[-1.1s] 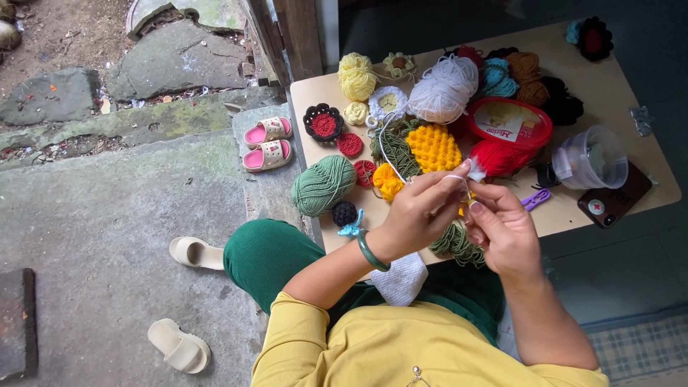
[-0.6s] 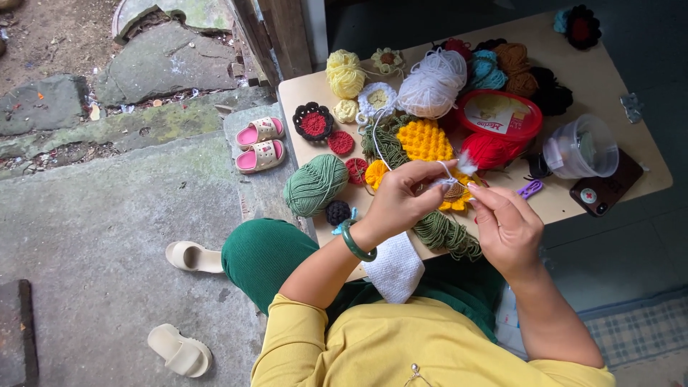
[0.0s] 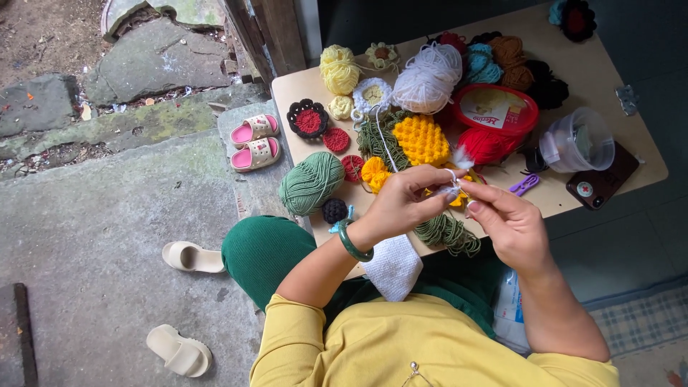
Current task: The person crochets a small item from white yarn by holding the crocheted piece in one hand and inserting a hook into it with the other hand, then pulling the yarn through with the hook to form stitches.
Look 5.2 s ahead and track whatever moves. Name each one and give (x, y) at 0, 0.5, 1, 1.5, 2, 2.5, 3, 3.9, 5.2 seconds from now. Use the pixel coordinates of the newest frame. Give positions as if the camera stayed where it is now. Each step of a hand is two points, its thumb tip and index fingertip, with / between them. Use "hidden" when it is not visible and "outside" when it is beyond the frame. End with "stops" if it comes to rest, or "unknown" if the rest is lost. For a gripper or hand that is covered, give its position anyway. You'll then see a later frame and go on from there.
small white crocheted piece: (448, 193) (440, 189) (435, 185) (438, 183) (435, 183) (441, 188) (444, 184) (447, 183) (435, 186)
yellow-handled crochet hook: (470, 197) (470, 194) (468, 191) (457, 195) (471, 192) (464, 194) (461, 190) (470, 182) (460, 192)
left hand: (456, 197)/(461, 175) (443, 191)/(448, 169) (442, 185)/(446, 169) (449, 184)/(449, 163) (437, 182)/(440, 161) (445, 190)/(453, 171) (444, 188)/(447, 162) (437, 181)/(446, 154) (433, 203)/(427, 163)
right hand: (470, 203)/(462, 183) (477, 203)/(457, 194) (468, 200)/(450, 186) (456, 198)/(452, 180) (472, 195)/(449, 180) (463, 202)/(450, 181) (462, 193)/(462, 178) (468, 188)/(461, 166) (467, 205)/(457, 186)

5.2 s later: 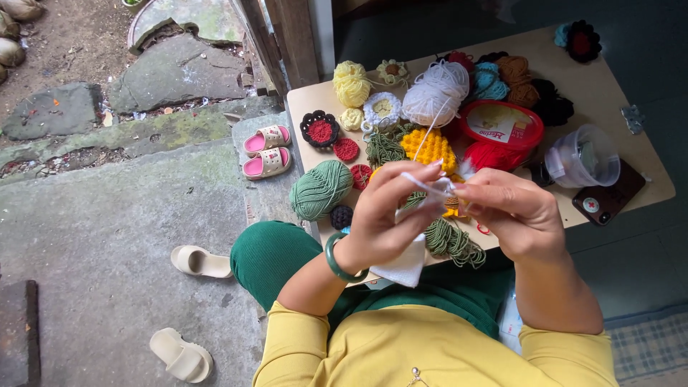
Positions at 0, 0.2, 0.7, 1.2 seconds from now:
yellow-handled crochet hook: (464, 198) (473, 189) (471, 184) (476, 183)
left hand: (438, 207)/(433, 168) (454, 197)/(451, 151) (450, 182)/(449, 149) (449, 185)/(445, 147)
right hand: (471, 211)/(461, 192) (474, 198)/(468, 177) (469, 189)/(460, 170) (479, 191)/(457, 178)

